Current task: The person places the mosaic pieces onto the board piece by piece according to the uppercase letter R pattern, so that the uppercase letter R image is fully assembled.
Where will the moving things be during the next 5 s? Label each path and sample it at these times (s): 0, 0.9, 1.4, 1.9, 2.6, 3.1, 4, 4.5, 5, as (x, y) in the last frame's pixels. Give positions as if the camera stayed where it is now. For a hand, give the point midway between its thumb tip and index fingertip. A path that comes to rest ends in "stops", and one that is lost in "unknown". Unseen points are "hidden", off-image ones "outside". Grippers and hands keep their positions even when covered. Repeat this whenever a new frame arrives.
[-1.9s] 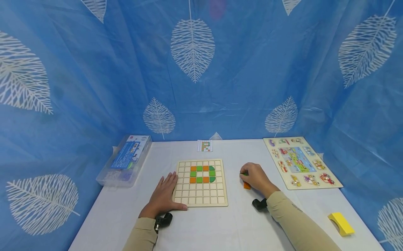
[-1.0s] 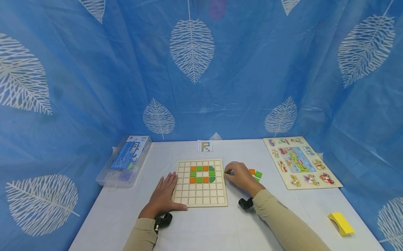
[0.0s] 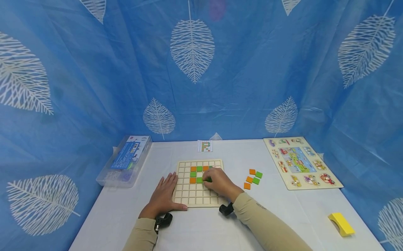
green square mosaic tile: (207, 180) (194, 186) stops
right hand: (203, 183) (190, 190) (191, 189) (191, 189) (200, 187) (214, 179) (240, 173) (246, 176) (251, 176)

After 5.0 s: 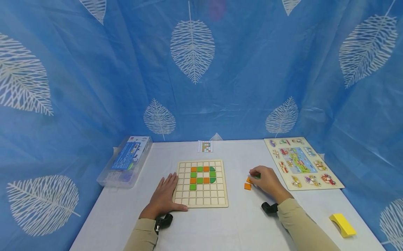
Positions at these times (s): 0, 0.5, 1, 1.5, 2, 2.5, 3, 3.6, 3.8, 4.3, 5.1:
orange square mosaic tile: (249, 181) (249, 181) (249, 180) (249, 180) (246, 179) (238, 181) (228, 181) (215, 185) (210, 186) (199, 192) (192, 195)
right hand: (252, 177) (251, 178) (250, 181) (250, 181) (246, 181) (238, 181) (228, 182) (215, 187) (210, 188) (199, 194) (192, 197)

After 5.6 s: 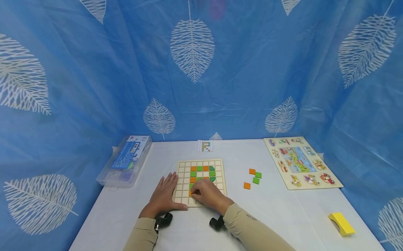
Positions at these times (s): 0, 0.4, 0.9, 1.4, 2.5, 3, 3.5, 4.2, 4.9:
right hand: (192, 196) (193, 197) (199, 191) (212, 185) (242, 179) (251, 180) (257, 181) stops

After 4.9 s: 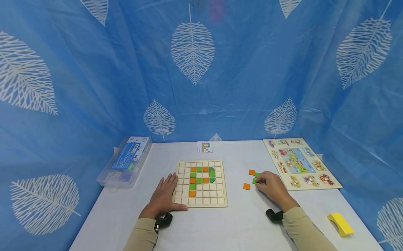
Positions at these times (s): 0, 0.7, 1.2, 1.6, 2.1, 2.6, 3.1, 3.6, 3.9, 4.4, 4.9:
green square mosaic tile: (255, 181) (252, 180) (244, 180) (233, 182) (224, 184) (216, 186) (207, 190) (196, 198) (192, 200) stops
right hand: (258, 185) (255, 184) (247, 183) (236, 185) (226, 188) (218, 190) (210, 193) (198, 201) (193, 203) (192, 204) (197, 202)

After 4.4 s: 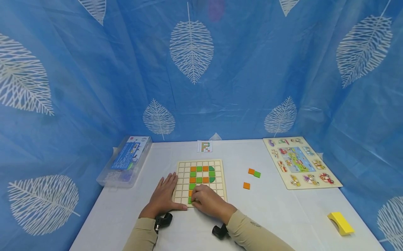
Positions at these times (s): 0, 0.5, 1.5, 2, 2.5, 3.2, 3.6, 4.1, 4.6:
orange square mosaic tile: (246, 185) (246, 185) (246, 185) (246, 185) (246, 185) (246, 186) (246, 185) (244, 185) (234, 185)
right hand: (192, 204) (197, 202) (227, 185) (240, 182) (247, 183) (249, 188) (249, 189) (246, 188) (237, 187)

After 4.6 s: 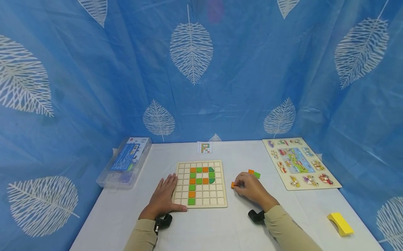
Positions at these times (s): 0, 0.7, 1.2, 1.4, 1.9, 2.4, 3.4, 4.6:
orange square mosaic tile: (234, 185) (215, 187) (204, 188) (201, 188) stops
right hand: (236, 188) (217, 189) (204, 191) (202, 191) (200, 191) (199, 191) (209, 184) (251, 172)

